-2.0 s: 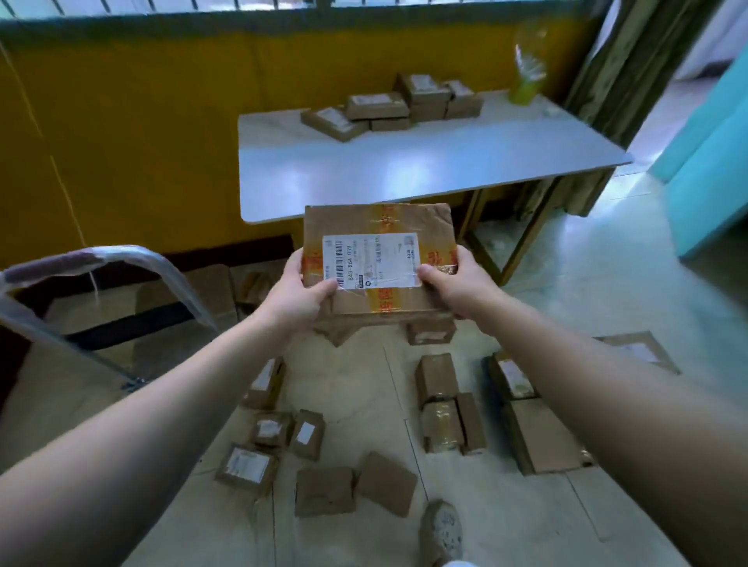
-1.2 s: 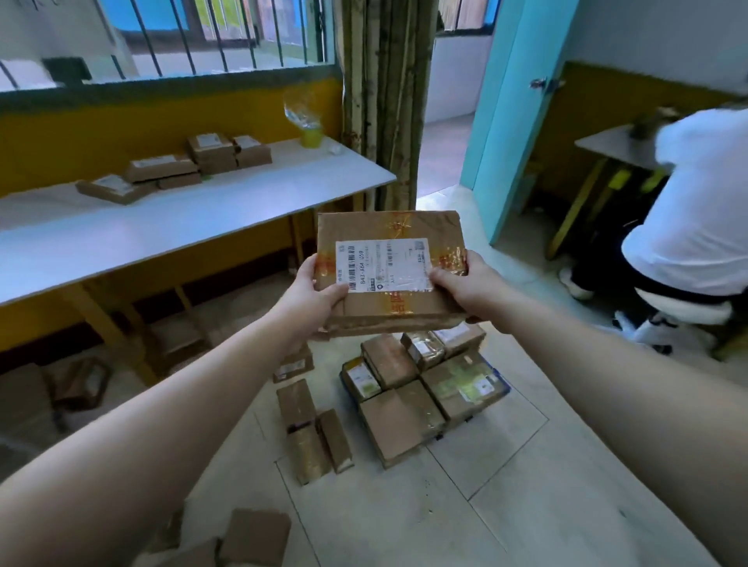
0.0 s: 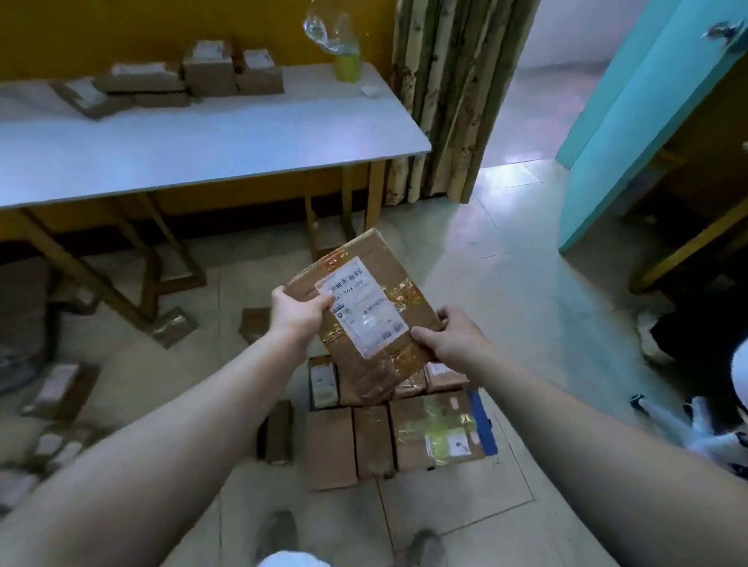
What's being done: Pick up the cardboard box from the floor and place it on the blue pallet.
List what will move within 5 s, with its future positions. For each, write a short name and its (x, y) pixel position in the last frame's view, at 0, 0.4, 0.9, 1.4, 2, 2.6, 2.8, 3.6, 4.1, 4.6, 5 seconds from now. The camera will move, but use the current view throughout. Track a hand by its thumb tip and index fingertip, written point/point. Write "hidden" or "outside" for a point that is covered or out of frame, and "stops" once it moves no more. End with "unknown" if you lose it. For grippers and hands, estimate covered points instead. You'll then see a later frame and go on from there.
cardboard box with orange tape: (363, 313) (383, 386) (366, 446) (373, 435) (375, 437) (378, 430) stops
left hand: (333, 293)/(299, 285) (374, 387)/(346, 374) (353, 455)/(344, 438) (354, 450)/(349, 432) (355, 453)/(356, 437) (336, 441)/(316, 420) (283, 452)/(261, 428) outside outside outside outside
right hand: (407, 330)/(424, 323) (411, 404)/(424, 388) (387, 463)/(393, 446) (394, 456)/(401, 434) (400, 455)/(406, 424) (386, 429)/(393, 403) (355, 410)/(364, 387) outside outside outside outside/(11, 417)

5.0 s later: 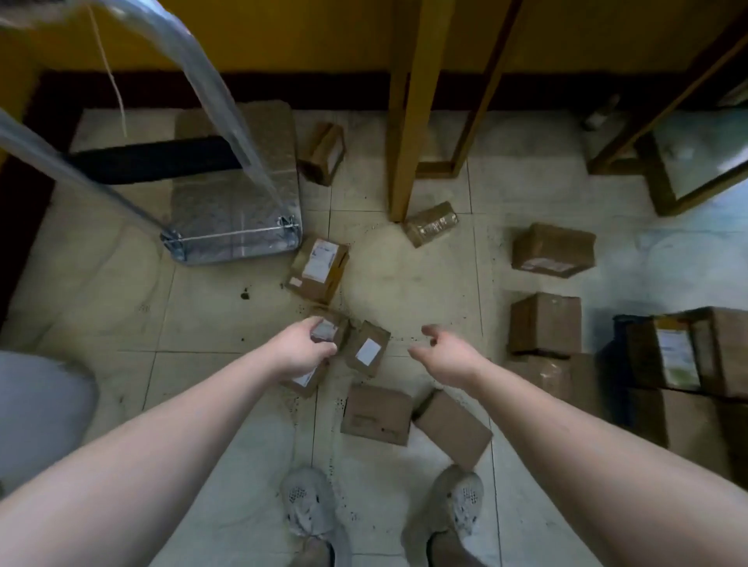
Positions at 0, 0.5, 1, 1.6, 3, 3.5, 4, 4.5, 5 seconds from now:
cardboard box with cartoon drawing: (367, 348) (372, 352) (385, 340) outside hidden outside outside outside outside
left hand: (335, 342)/(318, 314) (364, 350)/(362, 339) (365, 297)/(372, 322) unknown
right hand: (407, 341)/(423, 323) (379, 356)/(386, 345) (398, 336)/(408, 331) unknown

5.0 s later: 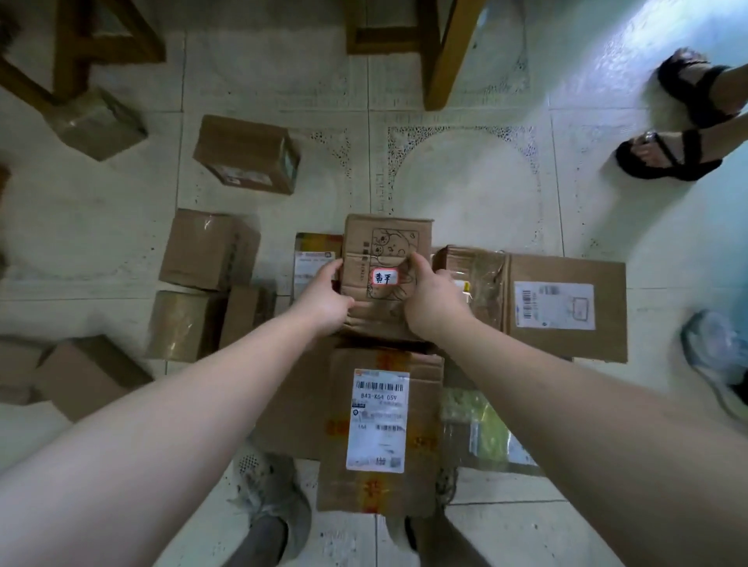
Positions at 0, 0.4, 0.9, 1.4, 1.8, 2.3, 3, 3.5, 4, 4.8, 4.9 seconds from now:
left hand: (352, 299)/(339, 255) (346, 303)/(328, 265) outside unknown
right hand: (414, 301)/(414, 247) (415, 312)/(419, 270) (201, 370)/(326, 247) unknown

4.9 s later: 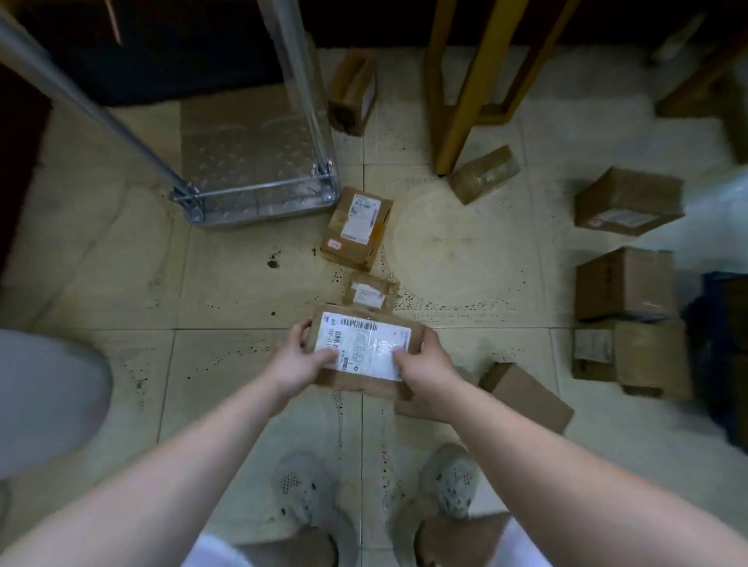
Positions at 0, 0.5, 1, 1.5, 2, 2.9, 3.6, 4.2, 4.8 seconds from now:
small cardboard box with large white label: (365, 350) hidden hidden hidden hidden hidden outside outside outside

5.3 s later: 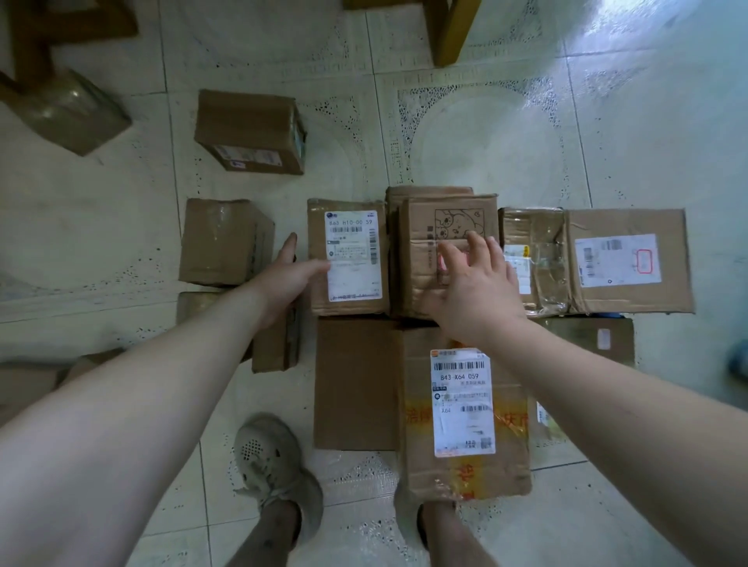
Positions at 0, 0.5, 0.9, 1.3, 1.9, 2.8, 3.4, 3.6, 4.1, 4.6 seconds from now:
flat cardboard box with printed text: (29, 386) (29, 386) (29, 386) (29, 386) (29, 386) (29, 386) (26, 398) outside outside hidden
left hand: (333, 261)/(296, 234) outside unknown
right hand: (424, 286)/(443, 233) (231, 341)/(338, 210) unknown

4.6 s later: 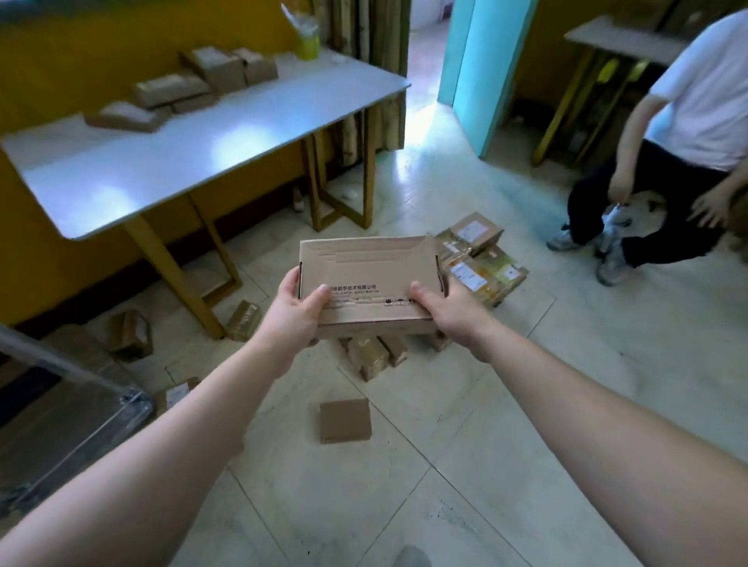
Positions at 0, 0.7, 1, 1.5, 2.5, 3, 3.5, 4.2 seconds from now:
flat cardboard box with printed text: (370, 284) (506, 153) (585, 102) (624, 82) (465, 236) (441, 303) (437, 307) (448, 317)
left hand: (325, 280)/(304, 261) (484, 128)/(478, 120) (574, 104)/(566, 73) (612, 87)/(597, 60) (461, 247)/(444, 242) (437, 313)/(426, 312) (436, 315)/(425, 320) (407, 328)/(384, 337)
right hand: (409, 280)/(426, 270) (544, 156)/(542, 162) (606, 111)/(610, 111) (643, 84)/(642, 84) (492, 224)/(478, 220) (471, 288)/(462, 271) (471, 290)/(457, 276) (431, 296)/(421, 284)

